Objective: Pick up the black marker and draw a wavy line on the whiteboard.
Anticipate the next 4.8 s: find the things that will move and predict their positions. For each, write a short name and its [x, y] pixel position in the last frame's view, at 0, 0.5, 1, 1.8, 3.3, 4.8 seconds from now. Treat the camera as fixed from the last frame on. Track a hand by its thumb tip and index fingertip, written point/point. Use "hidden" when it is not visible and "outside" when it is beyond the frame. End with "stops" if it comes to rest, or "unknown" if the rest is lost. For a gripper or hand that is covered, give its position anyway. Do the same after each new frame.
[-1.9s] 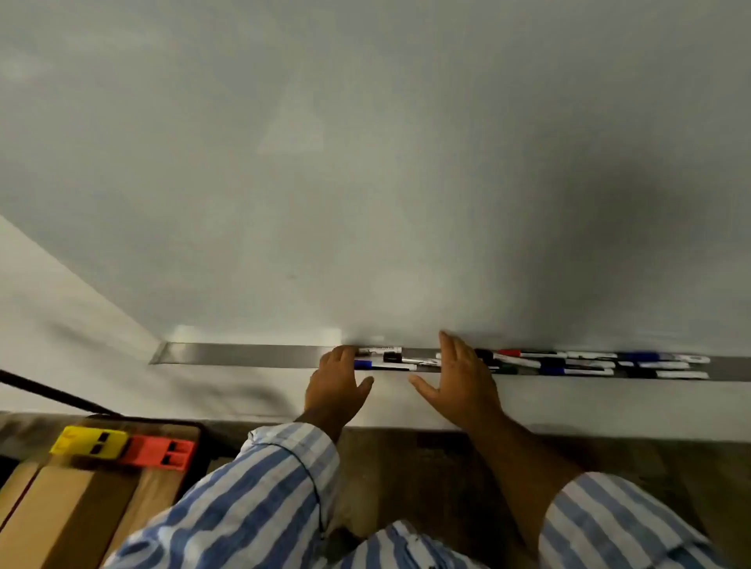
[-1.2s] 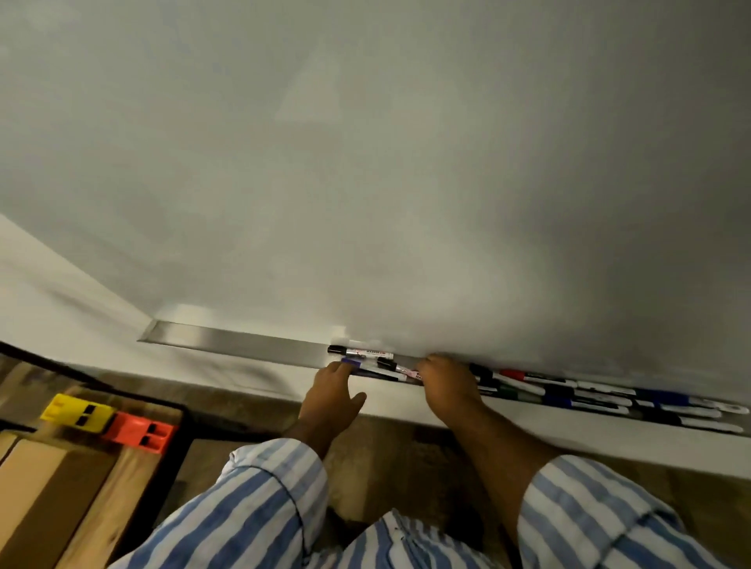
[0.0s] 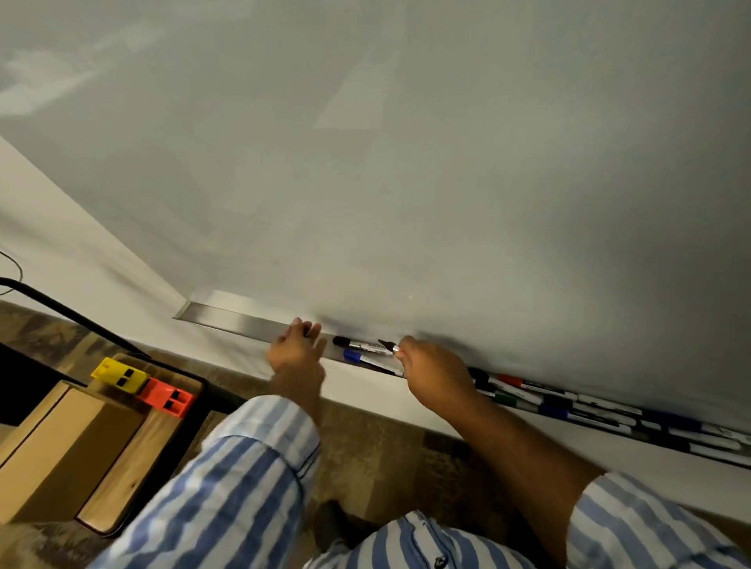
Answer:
black whiteboard marker: [398, 351] [335, 241] outside hidden hidden [418, 58]
black marker cap: [306, 327] [286, 243] outside hidden outside outside
left hand: [309, 320]/[315, 319] [277, 236]/[285, 224] outside unknown
right hand: [401, 346]/[403, 349] [338, 255]/[333, 250] [301, 5]/outside unknown

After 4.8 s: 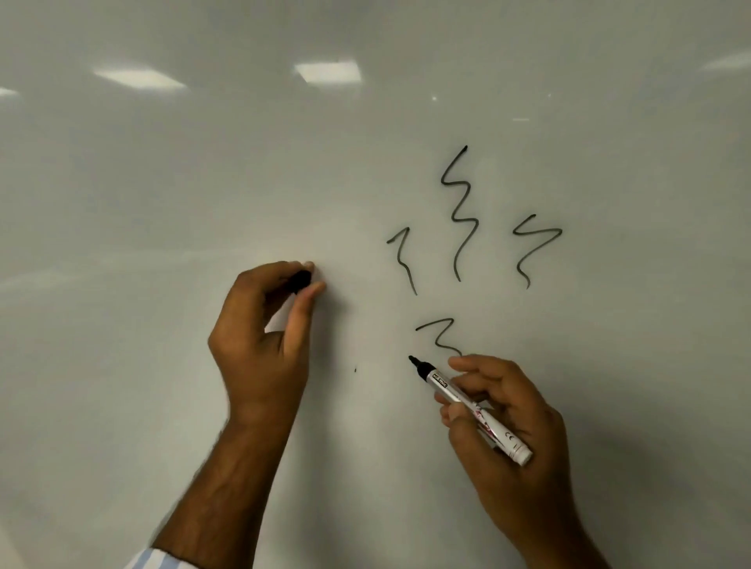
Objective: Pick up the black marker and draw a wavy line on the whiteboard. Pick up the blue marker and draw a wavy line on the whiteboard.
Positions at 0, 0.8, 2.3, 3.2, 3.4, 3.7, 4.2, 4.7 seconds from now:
black whiteboard marker: [472, 411] [406, 451] outside outside stops
black marker cap: [299, 280] [354, 430] outside stops
left hand: [315, 290]/[303, 278] [348, 417]/[353, 414] outside outside outside outside outside outside
right hand: [453, 410]/[454, 379] [402, 461]/[394, 432] outside outside outside outside outside outside

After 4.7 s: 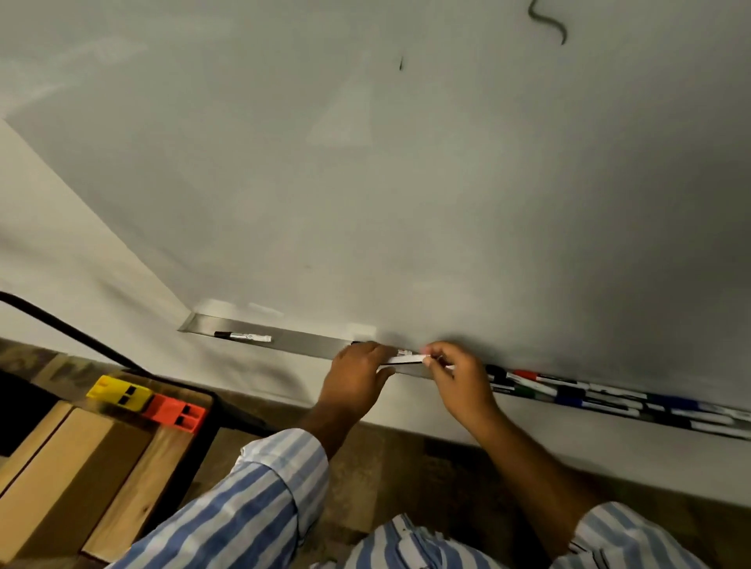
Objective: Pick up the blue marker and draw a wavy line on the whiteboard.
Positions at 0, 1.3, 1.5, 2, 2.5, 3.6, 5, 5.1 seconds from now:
blue whiteboard marker: [401, 360] outside outside hidden hidden outside outside outside
blue marker cap: hidden [522, 254] [547, 148] hidden hidden hidden hidden hidden
left hand: [393, 366]/[396, 349] [544, 274]/[588, 254] [549, 149]/[641, 100] unknown
right hand: [427, 360]/[423, 355] outside outside unknown

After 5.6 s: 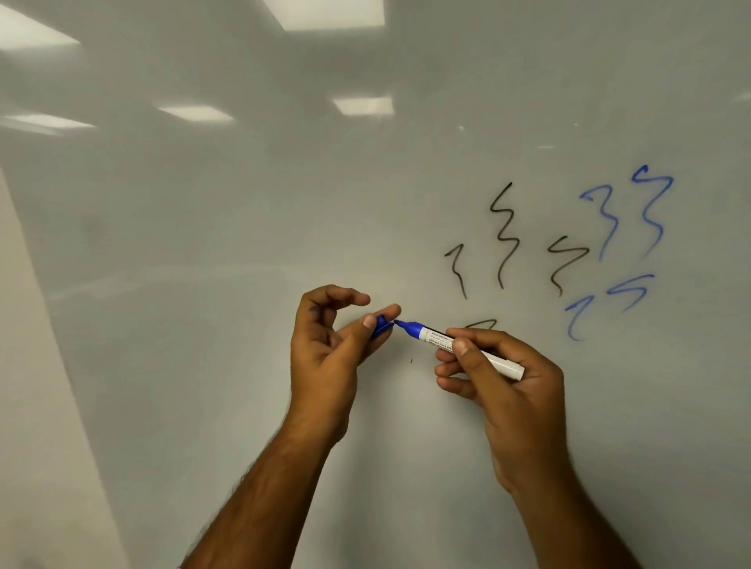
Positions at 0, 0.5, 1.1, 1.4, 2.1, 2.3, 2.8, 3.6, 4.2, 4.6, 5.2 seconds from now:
blue whiteboard marker: [462, 350] [411, 421] [371, 497] [373, 510] outside outside outside outside stops
blue marker cap: [380, 325] [342, 414] [335, 486] [341, 499] outside outside outside outside stops
left hand: [365, 320]/[353, 297] [331, 403]/[330, 360] [321, 476]/[327, 464] [329, 488]/[334, 478] outside outside outside outside outside outside outside
right hand: [467, 348]/[453, 335] [410, 421]/[396, 417] [368, 504]/[363, 490] [373, 515]/[367, 501] outside outside outside outside outside outside outside

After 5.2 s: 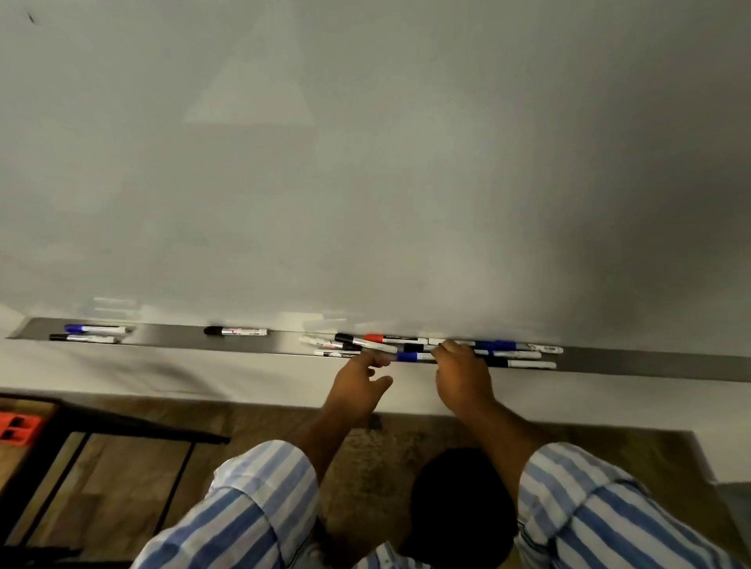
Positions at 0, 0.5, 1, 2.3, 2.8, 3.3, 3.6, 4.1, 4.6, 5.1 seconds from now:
blue whiteboard marker: [424, 357] [430, 356] [425, 349] outside hidden hidden outside outside outside outside
blue marker cap: [407, 355] [411, 355] hidden outside hidden hidden hidden hidden hidden hidden
left hand: [389, 378]/[387, 364] [395, 372]/[395, 352] [414, 344]/[411, 345] outside unknown
right hand: [448, 373]/[436, 357] [437, 361]/[438, 349] [428, 349]/[420, 344] outside unknown

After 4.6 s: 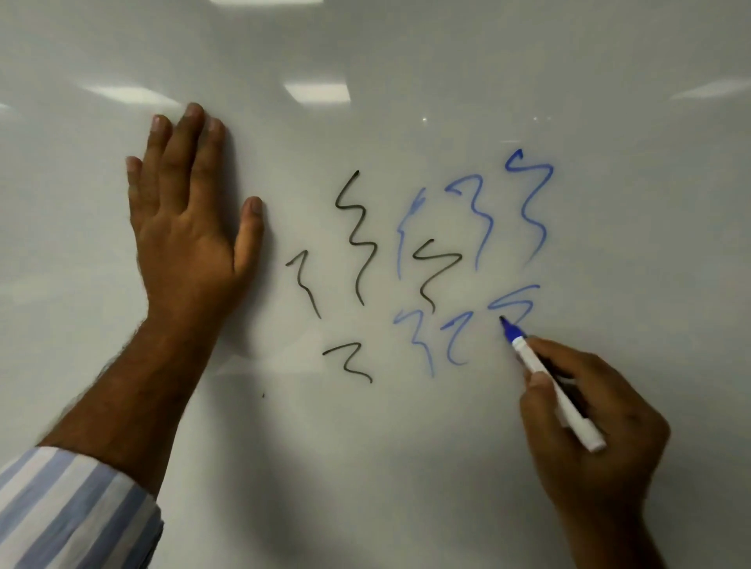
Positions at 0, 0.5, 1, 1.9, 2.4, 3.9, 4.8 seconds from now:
blue whiteboard marker: [553, 385] [589, 416] [440, 434] [543, 415] [504, 465] [351, 313] [424, 376]
left hand: [245, 194]/[195, 124] [246, 206]/[199, 138] [245, 222]/[196, 157] [244, 232]/[191, 171] [244, 238]/[196, 177] [244, 242]/[194, 178] [214, 261]/[200, 191]
right hand: [548, 373]/[535, 346] [579, 411]/[563, 388] [433, 428]/[416, 397] [537, 405]/[529, 379] [490, 450]/[480, 423] [331, 301]/[328, 279] [403, 358]/[402, 354]

